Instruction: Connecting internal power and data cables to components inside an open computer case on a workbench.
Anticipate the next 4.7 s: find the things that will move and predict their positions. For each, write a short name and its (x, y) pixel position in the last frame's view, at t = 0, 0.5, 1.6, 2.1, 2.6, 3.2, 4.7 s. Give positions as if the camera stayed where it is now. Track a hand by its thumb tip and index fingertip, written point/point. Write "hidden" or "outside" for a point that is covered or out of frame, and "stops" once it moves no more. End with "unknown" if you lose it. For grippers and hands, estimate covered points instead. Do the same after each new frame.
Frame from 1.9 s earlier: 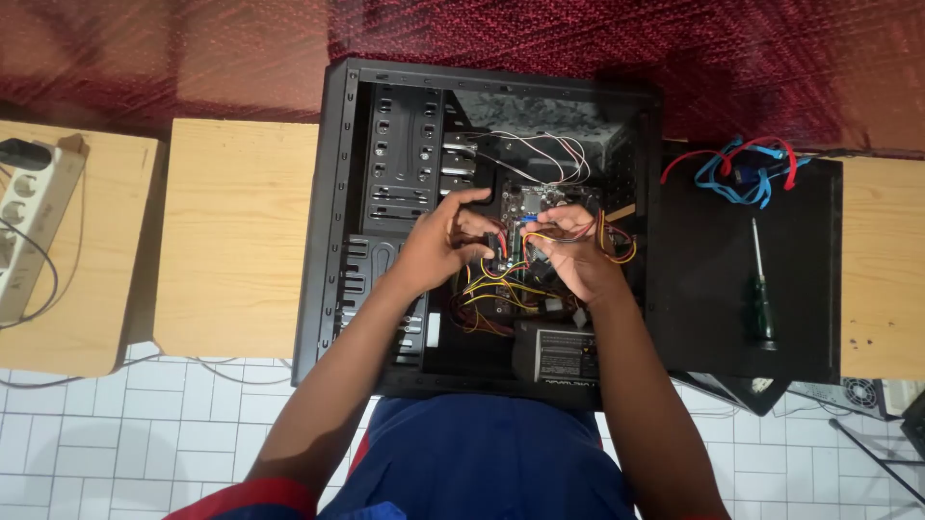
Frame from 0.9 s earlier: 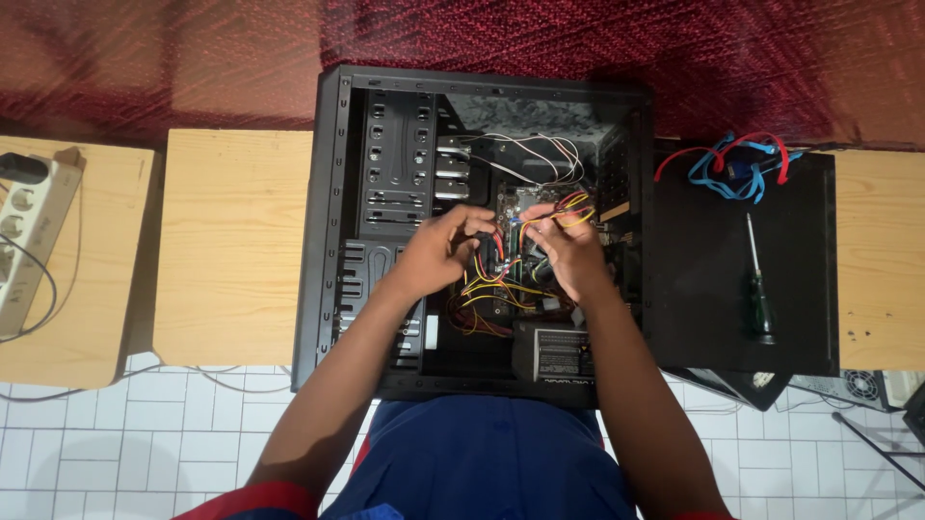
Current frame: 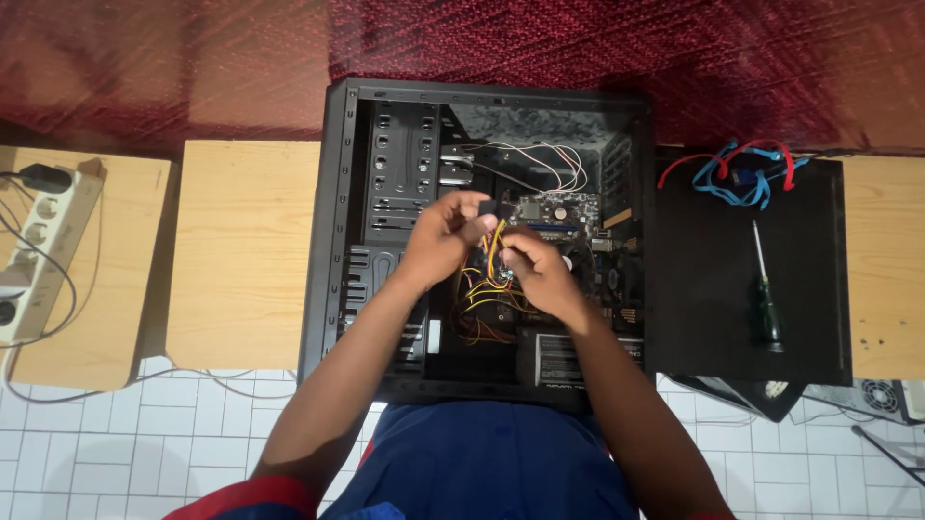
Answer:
multicolored power cable bundle with black connectors: (494, 246) (492, 242) (497, 276) (510, 276) (507, 287) (493, 263) (496, 297)
left hand: (494, 222)/(487, 200) (481, 207)/(463, 199) (497, 252)/(508, 234) (533, 284)/(530, 253) (474, 263)/(452, 235) (451, 240)/(424, 202) (466, 272)/(470, 267)
right hand: (502, 253)/(499, 262) (510, 245)/(512, 239) (502, 265)/(497, 264) (521, 271)/(512, 253) (524, 253)/(518, 250) (513, 255)/(514, 247) (510, 296)/(500, 288)

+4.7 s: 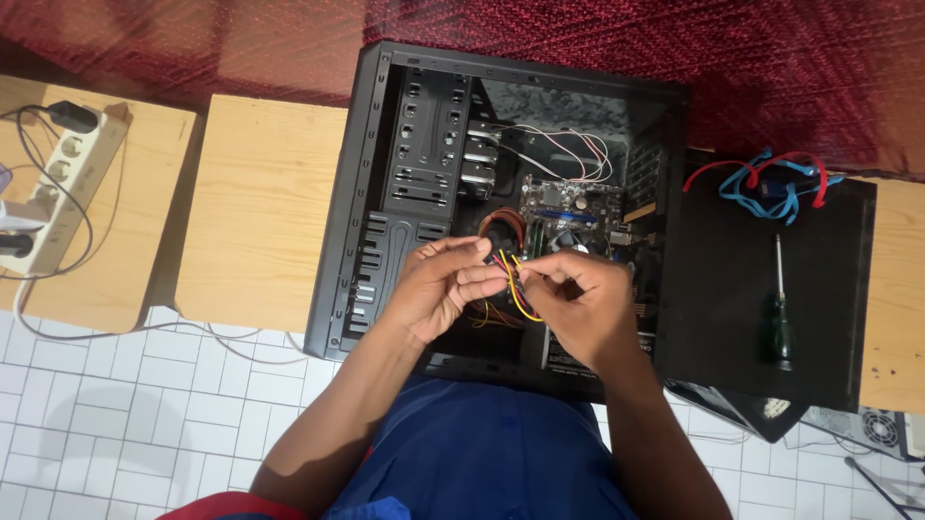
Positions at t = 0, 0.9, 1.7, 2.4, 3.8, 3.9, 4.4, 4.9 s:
multicolored power cable bundle with black connectors: (510, 277) (524, 261) (502, 282) (481, 318) (508, 307) stops
left hand: (482, 250)/(486, 246) (474, 244)/(483, 215) (424, 243)/(444, 218) (397, 286)/(428, 282) (484, 273)/(494, 257) stops
right hand: (525, 277)/(516, 267) (598, 231)/(590, 223) (579, 267)/(574, 254) (499, 308)/(491, 308) (522, 298)/(513, 298) stops

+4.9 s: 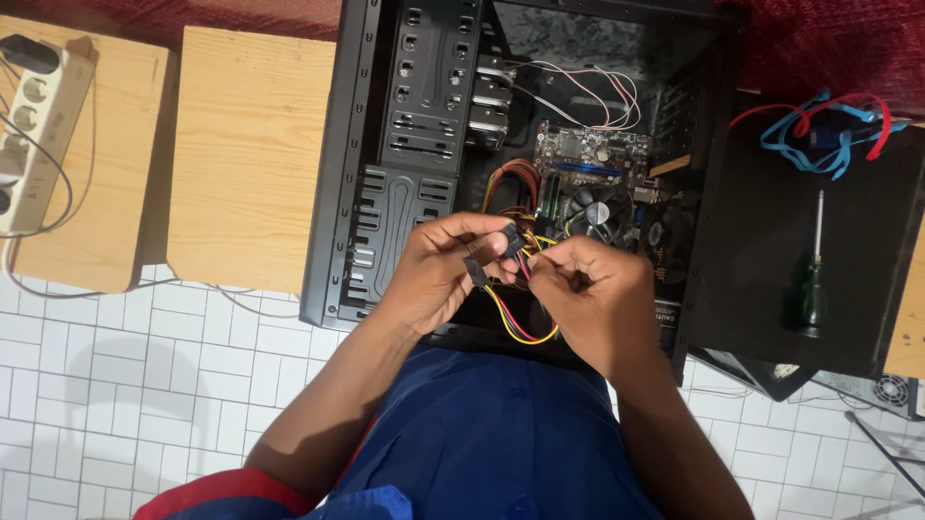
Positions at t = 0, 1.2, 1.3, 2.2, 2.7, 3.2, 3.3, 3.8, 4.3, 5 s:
multicolored power cable bundle with black connectors: (522, 274) (517, 284) (517, 284) (532, 283) (531, 297) (527, 297) (528, 297) (538, 285) (537, 282) (546, 254)
left hand: (500, 243)/(509, 227) (519, 253)/(514, 228) (518, 250)/(513, 228) (513, 247)/(514, 222) (518, 263)/(517, 241) (518, 266)/(516, 249) (521, 269)/(519, 251) (523, 258)/(519, 231) (515, 256)/(515, 229) (518, 233)/(520, 213)
right hand: (538, 270)/(529, 267) (536, 268)/(532, 264) (536, 264)/(529, 266) (544, 267)/(542, 262) (544, 273)/(543, 271) (538, 274)/(533, 275) (537, 275)/(532, 274) (574, 248)/(547, 254) (550, 271)/(543, 261) (566, 276)/(570, 267)

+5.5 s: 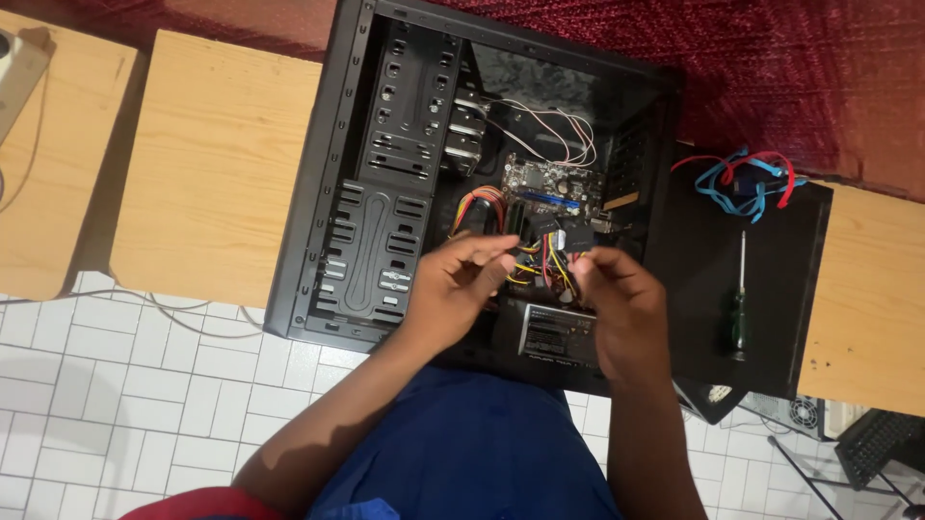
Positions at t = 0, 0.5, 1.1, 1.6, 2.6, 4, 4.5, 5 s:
multicolored power cable bundle with black connectors: (552, 260) (523, 265) (511, 301) (524, 282) (565, 238) (583, 252) (563, 234) (564, 235)
left hand: (509, 262)/(510, 239) (524, 304)/(543, 301) (481, 341)/(501, 354) (502, 297)/(505, 286) (554, 226)/(589, 204) (568, 258)/(559, 217) (550, 265)/(544, 221) (553, 262)/(542, 225)
right hand: (582, 265)/(581, 262) (553, 299)/(552, 292) (516, 287)/(500, 257) (550, 257)/(543, 225) (586, 217)/(631, 171) (611, 267)/(651, 226) (588, 267)/(628, 225) (575, 262)/(609, 227)

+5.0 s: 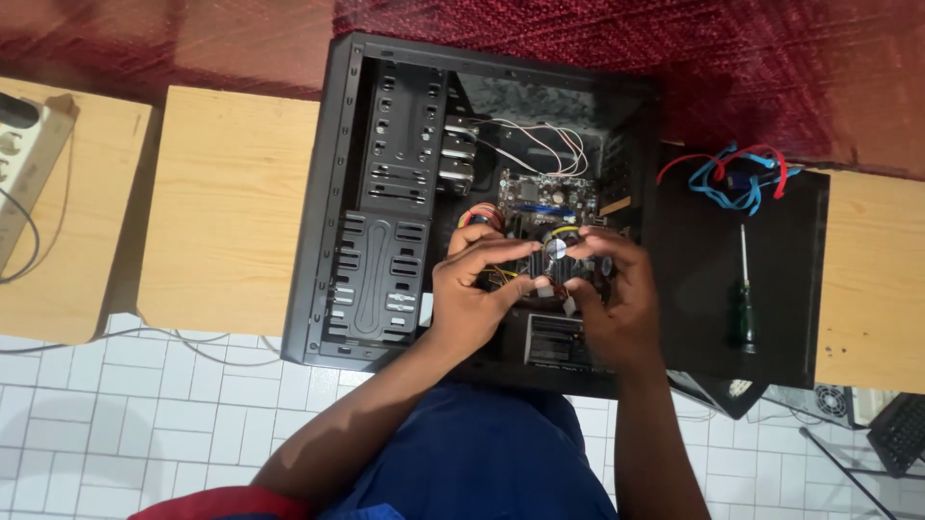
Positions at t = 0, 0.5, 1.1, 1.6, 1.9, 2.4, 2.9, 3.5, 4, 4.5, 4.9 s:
multicolored power cable bundle with black connectors: (552, 253) (545, 268) (542, 152) (532, 167) (522, 181) (526, 173) (533, 181) (513, 177) (508, 185) (516, 181) (518, 189)
left hand: (543, 279)/(530, 246) (515, 274)/(505, 255) (505, 159)/(487, 136) (505, 176)/(488, 139) (487, 251)/(483, 221) (473, 226)/(458, 209) (464, 212)/(465, 213) (481, 203)/(485, 184) (442, 200)/(452, 178) (432, 193)/(445, 183) (430, 190)/(441, 182)
right hand: (565, 278)/(594, 242) (579, 278)/(590, 242) (586, 163)/(610, 115) (566, 178)/(577, 140) (573, 173)/(588, 140) (594, 160)/(611, 138) (586, 165)/(603, 142) (532, 153)/(532, 135) (530, 162)/(526, 141) (544, 148)/(542, 128) (536, 156)/(531, 139)

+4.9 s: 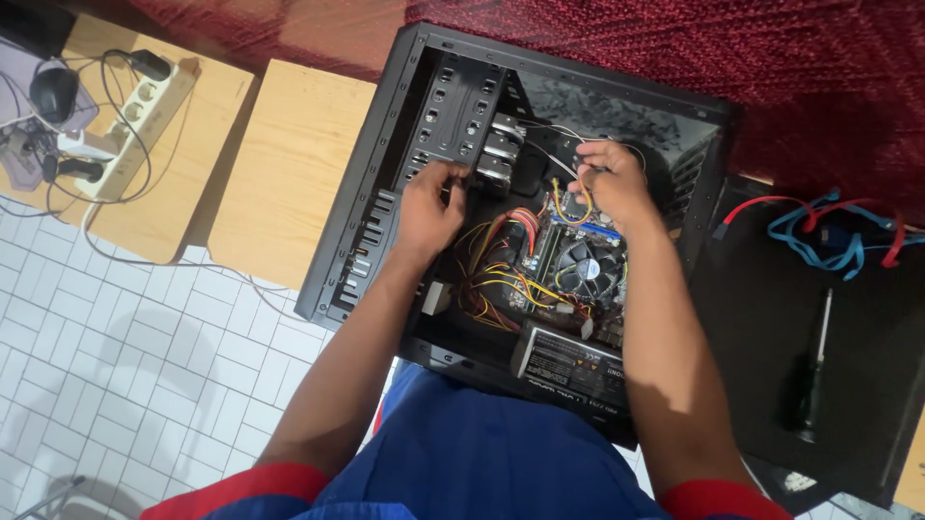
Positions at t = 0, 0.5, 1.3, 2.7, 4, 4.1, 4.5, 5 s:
multicolored power cable bundle with black connectors: (556, 199) (553, 199) (554, 203) (558, 211) (549, 222) stops
left hand: (455, 183)/(467, 177) (462, 193)/(473, 185) (526, 216)/(536, 204) (531, 214)/(538, 178) (537, 201)/(538, 194) stops
right hand: (581, 169)/(580, 150) (564, 178)/(567, 158) (561, 185)/(556, 159) (562, 190)/(554, 187) (557, 216)/(553, 200) (558, 219)/(559, 198) (554, 214)/(550, 207) (561, 214)/(551, 211)

